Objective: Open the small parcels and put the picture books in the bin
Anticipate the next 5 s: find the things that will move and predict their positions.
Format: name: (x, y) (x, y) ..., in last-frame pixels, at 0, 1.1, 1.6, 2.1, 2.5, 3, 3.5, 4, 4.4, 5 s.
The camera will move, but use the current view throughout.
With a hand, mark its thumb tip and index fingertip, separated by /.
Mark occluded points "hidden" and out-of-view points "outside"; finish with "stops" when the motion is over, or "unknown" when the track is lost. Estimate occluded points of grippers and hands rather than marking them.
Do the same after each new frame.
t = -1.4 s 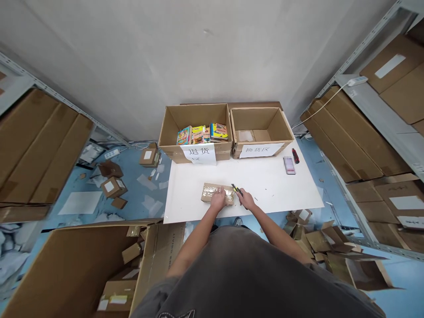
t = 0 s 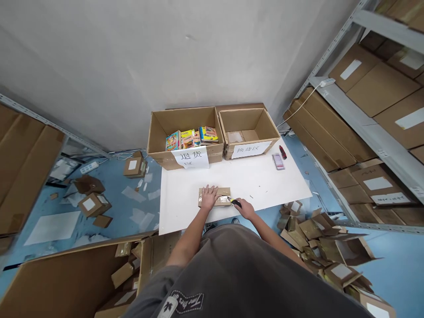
black and yellow utility knife: (236, 203) (232, 180) (239, 199) (233, 190) (233, 198) (234, 201) (237, 206) (233, 203) (240, 198) (230, 187)
left hand: (219, 196)/(219, 187) (221, 204)/(217, 195) (221, 203)/(224, 201) (224, 208)/(222, 197) (224, 209)/(221, 196) (224, 210)/(221, 198) (222, 202)/(219, 194) (218, 198)/(216, 188) (217, 196)/(216, 189) (216, 200)/(210, 193)
right hand: (235, 205)/(235, 201) (227, 182)/(234, 179) (231, 200)/(238, 197) (230, 192)/(231, 190) (233, 200)/(236, 203) (232, 202)/(236, 208) (236, 206)/(238, 212) (233, 204)/(232, 202) (242, 201)/(244, 199) (223, 189)/(229, 187)

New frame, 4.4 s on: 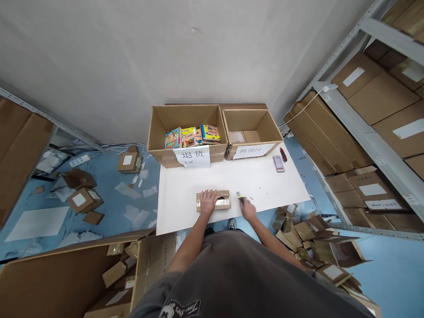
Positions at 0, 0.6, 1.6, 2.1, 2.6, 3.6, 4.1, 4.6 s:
small taped cardboard parcel: (214, 201) (217, 196) (217, 195) (216, 195) (212, 190) stops
black and yellow utility knife: (241, 200) (231, 188) (228, 204) (232, 204) (223, 198) (210, 180) (212, 183) (221, 187)
left hand: (218, 198)/(217, 190) (217, 202)/(211, 194) (211, 204)/(207, 198) (218, 207)/(213, 200) (211, 198)/(205, 196) (214, 197)/(206, 182) stops
right hand: (244, 203)/(245, 201) (224, 190)/(230, 189) (223, 203)/(219, 198) (229, 202)/(226, 196) (220, 203)/(218, 196) (208, 184)/(210, 178) (206, 190)/(210, 181) unknown

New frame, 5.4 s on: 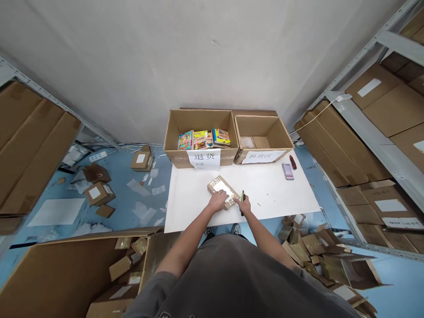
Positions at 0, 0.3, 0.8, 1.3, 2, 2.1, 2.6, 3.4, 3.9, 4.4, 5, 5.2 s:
small taped cardboard parcel: (223, 192) (221, 193) (221, 199) (221, 198) (221, 198) (221, 197) (221, 198) (221, 197) (221, 199) (220, 202) (227, 200) (228, 200)
black and yellow utility knife: (243, 199) (241, 193) (242, 204) (243, 210) (243, 212) (245, 211) (240, 207) (259, 202) (241, 203) (239, 207) (242, 196) (242, 209)
left hand: (226, 205)/(229, 195) (226, 205)/(229, 199) (228, 210)/(228, 200) (228, 211)/(227, 202) (229, 208)/(228, 200) (228, 204)/(227, 195) (225, 198)/(224, 187) (225, 197)/(224, 188) (224, 196)/(224, 188) (224, 201)/(219, 191) (222, 212)/(229, 201) (223, 210)/(231, 206)
right hand: (235, 198)/(242, 194) (234, 197)/(239, 190) (240, 204)/(240, 206) (239, 207)/(242, 211) (241, 211)/(242, 215) (242, 211)/(243, 214) (240, 208)/(239, 205) (256, 203)/(257, 201) (233, 203)/(239, 203) (233, 207)/(238, 207) (234, 197)/(241, 196) (235, 207)/(241, 208)

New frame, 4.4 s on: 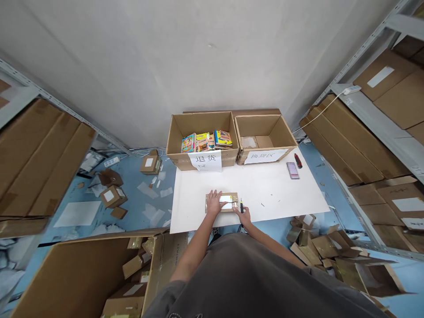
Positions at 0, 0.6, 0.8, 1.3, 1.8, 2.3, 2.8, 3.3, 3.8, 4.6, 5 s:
black and yellow utility knife: (242, 208) (244, 197) (245, 209) (240, 189) (243, 206) (241, 207) (241, 212) (244, 209) (240, 204) (257, 197) (268, 200)
left hand: (226, 201)/(221, 192) (224, 212)/(231, 202) (225, 211)/(233, 207) (228, 211)/(228, 198) (227, 212)/(227, 196) (228, 212)/(225, 200) (229, 207)/(226, 199) (229, 199)/(223, 190) stops
right hand: (235, 207)/(241, 207) (236, 197)/(244, 196) (237, 207)/(244, 208) (235, 190)/(239, 191) (239, 207)/(245, 211) (237, 210)/(243, 214) (238, 211)/(243, 219) (245, 207)/(243, 215) (240, 207)/(241, 203) (255, 196)/(256, 196) (271, 195)/(268, 198)

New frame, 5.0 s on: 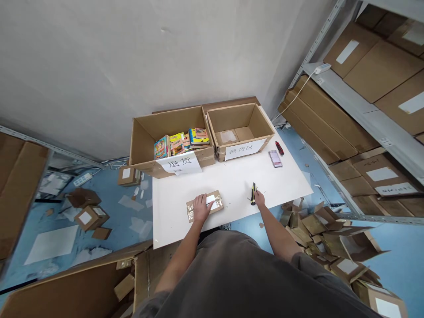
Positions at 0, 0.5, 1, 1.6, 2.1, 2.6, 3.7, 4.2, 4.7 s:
small taped cardboard parcel: (205, 206) (207, 204) (201, 204) (204, 202) (204, 202) (204, 204) (184, 199) stops
translucent plastic wrap sheet: hidden hidden (203, 200) (203, 200) (203, 200) (203, 200) (185, 200) (191, 206) (184, 205)
left hand: (212, 200)/(207, 193) (214, 200)/(207, 194) (188, 206)/(190, 202) (202, 207)/(201, 204) (201, 210)/(200, 204) (207, 223)/(201, 215) (182, 221)/(182, 220) (184, 223)/(184, 223) (180, 223)/(182, 222)
right hand: (255, 189)/(254, 192) (218, 206)/(224, 198) (207, 194)/(214, 184) (217, 200)/(216, 202) (217, 200)/(217, 202) (219, 200)/(219, 204) (184, 203)/(178, 196) (181, 205)/(182, 195) (180, 200)/(177, 198)

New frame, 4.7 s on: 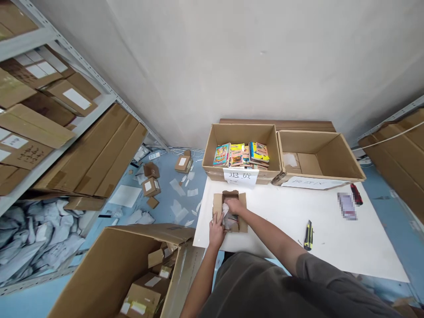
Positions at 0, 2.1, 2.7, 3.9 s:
small taped cardboard parcel: (230, 211) (219, 213) stops
translucent plastic wrap sheet: (228, 214) (240, 212) (253, 219) hidden
left hand: (224, 231)/(225, 232) (243, 215)/(240, 216) (269, 230)/(267, 225) (265, 233)/(259, 216)
right hand: (228, 208)/(226, 205) (276, 231)/(283, 224) (277, 237)/(279, 227) (286, 241)/(281, 218)

